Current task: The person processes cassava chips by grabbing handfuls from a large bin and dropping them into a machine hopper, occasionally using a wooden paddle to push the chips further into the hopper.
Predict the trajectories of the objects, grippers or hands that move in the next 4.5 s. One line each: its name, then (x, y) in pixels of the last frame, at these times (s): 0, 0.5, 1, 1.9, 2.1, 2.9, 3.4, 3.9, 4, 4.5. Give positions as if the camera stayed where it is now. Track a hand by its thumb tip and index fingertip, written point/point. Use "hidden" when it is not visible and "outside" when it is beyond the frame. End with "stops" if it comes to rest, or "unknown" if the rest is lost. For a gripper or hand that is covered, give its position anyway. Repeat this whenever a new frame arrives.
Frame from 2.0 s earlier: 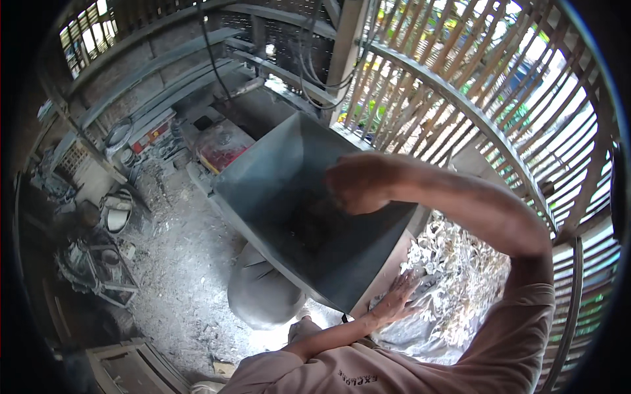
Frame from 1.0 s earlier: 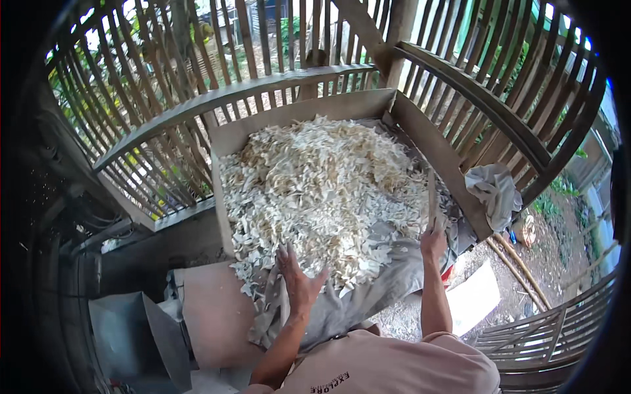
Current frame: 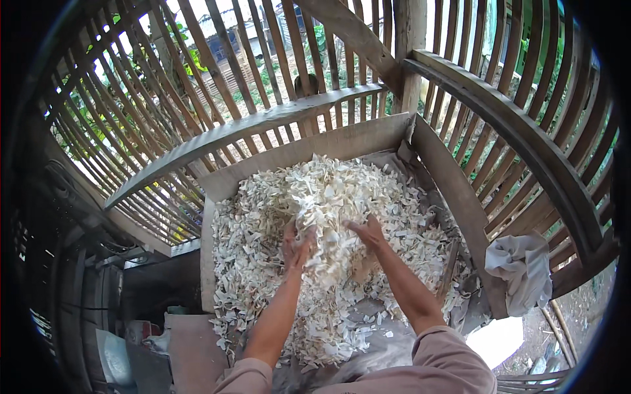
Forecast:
handful of white cassava chips: (328, 219) (320, 233) (294, 245) (103, 350) (111, 350) (108, 351) (106, 352) stops
left hand: (305, 230)/(293, 220) (312, 253)/(296, 238) (291, 261)/(274, 245) (88, 350)/(94, 341) (101, 350)/(103, 341) (106, 357)/(95, 344) (104, 357)/(94, 347) stops
right hand: (340, 226)/(359, 220) (326, 253)/(340, 246) (306, 258)/(325, 236) (93, 348)/(94, 335) (103, 355)/(101, 336) (113, 354)/(102, 336) (109, 351)/(98, 336) (107, 351)/(94, 332) (106, 352)/(93, 333) (104, 355)/(94, 338)

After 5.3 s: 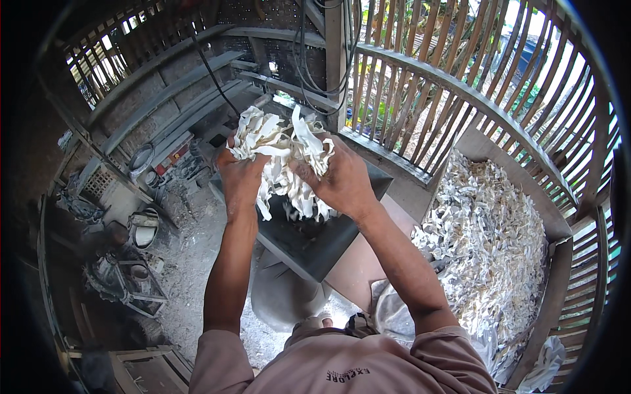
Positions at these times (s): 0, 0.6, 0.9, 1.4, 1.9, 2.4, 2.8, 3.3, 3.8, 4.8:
wooden paddle stick: hidden hidden hidden hidden (525, 343) (521, 346) (564, 238) (301, 203) hidden hidden
handful of white cassava chips: (282, 158) (274, 156) (273, 153) (257, 150) (232, 148) (253, 145) (267, 154) stops
left hand: (269, 147)/(258, 128) (267, 150)/(257, 130) (268, 150)/(259, 131) (257, 150)/(241, 137) (236, 145)/(229, 128) (248, 147)/(230, 128) (271, 157)/(263, 139) (272, 153)/(265, 139) (276, 160)/(263, 142) (274, 158)/(260, 142)
right hand: (296, 168)/(310, 135) (296, 176)/(307, 149) (297, 170)/(309, 148) (287, 188)/(312, 186) (506, 282)/(510, 282) (505, 346)/(501, 348) (543, 287)/(550, 276) (347, 209)/(349, 205) (322, 210)/(322, 203) (315, 207)/(318, 201)

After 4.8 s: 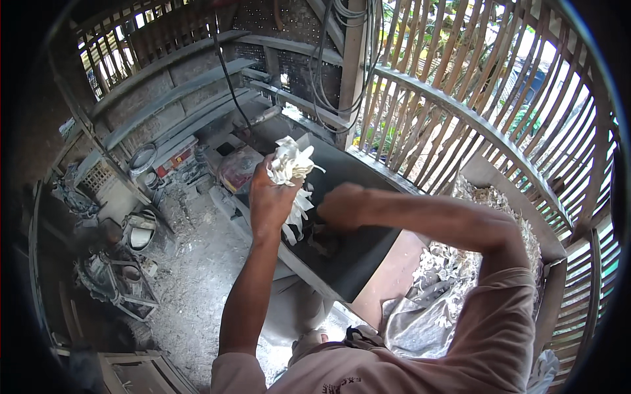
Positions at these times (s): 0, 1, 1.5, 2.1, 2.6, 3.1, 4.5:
right hand: (334, 228)/(336, 222) (330, 229)/(332, 218) (321, 235)/(319, 227) (319, 237)/(316, 229) (324, 244)/(319, 235) (319, 246)/(315, 237) (319, 230)/(320, 225)

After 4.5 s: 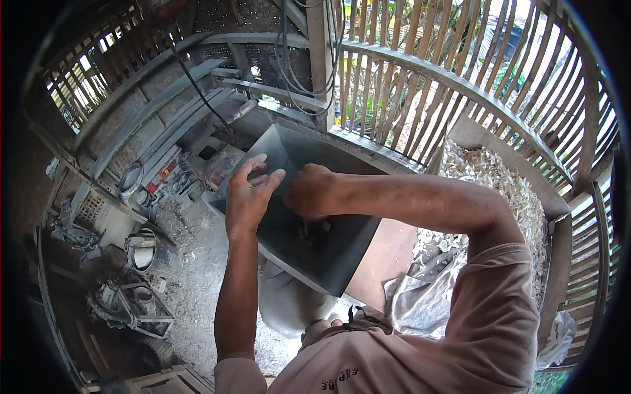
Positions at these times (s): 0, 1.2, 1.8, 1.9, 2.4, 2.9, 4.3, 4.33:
wooden paddle stick: hidden (535, 218) (526, 316) stops
handful of white cassava chips: hidden hidden hidden hidden (487, 254) (493, 245) (298, 169) (297, 169)
left hand: (280, 172)/(261, 157) (231, 174)/(231, 163) (463, 305)/(466, 262) (465, 301)/(468, 257) (491, 268)/(480, 236) (498, 253)/(494, 243) (296, 164)/(278, 149) (294, 167)/(276, 150)
right hand: (306, 219)/(307, 214) (538, 273)/(531, 266) (503, 297)/(512, 296) (492, 284)/(506, 279) (483, 259)/(497, 245) (490, 256)/(485, 256) (302, 175)/(309, 143) (303, 177)/(310, 143)

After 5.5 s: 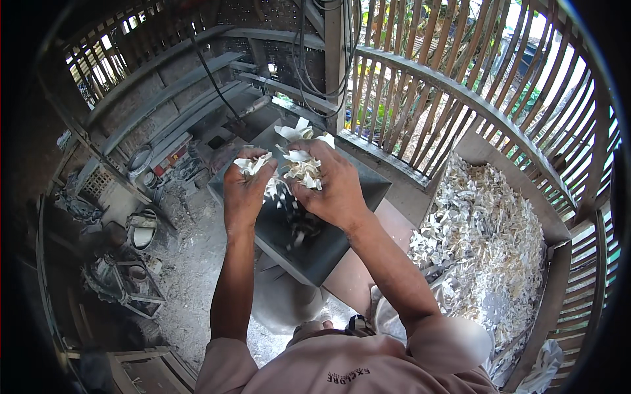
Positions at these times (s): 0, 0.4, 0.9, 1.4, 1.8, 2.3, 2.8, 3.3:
handful of white cassava chips: hidden hidden hidden hidden hidden hidden (497, 260) (504, 245)
left hand: (273, 166)/(266, 158) (273, 171)/(267, 155) (271, 170)/(268, 155) (260, 168)/(265, 157) (254, 165)/(258, 158) (430, 268)/(434, 257) (476, 275)/(477, 242) (495, 268)/(489, 235)
right hand: (295, 185)/(295, 149) (293, 187)/(293, 153) (287, 191)/(291, 163) (283, 197)/(293, 180) (296, 180)/(305, 176) (476, 267)/(481, 267) (510, 266)/(521, 267) (494, 256)/(502, 251)

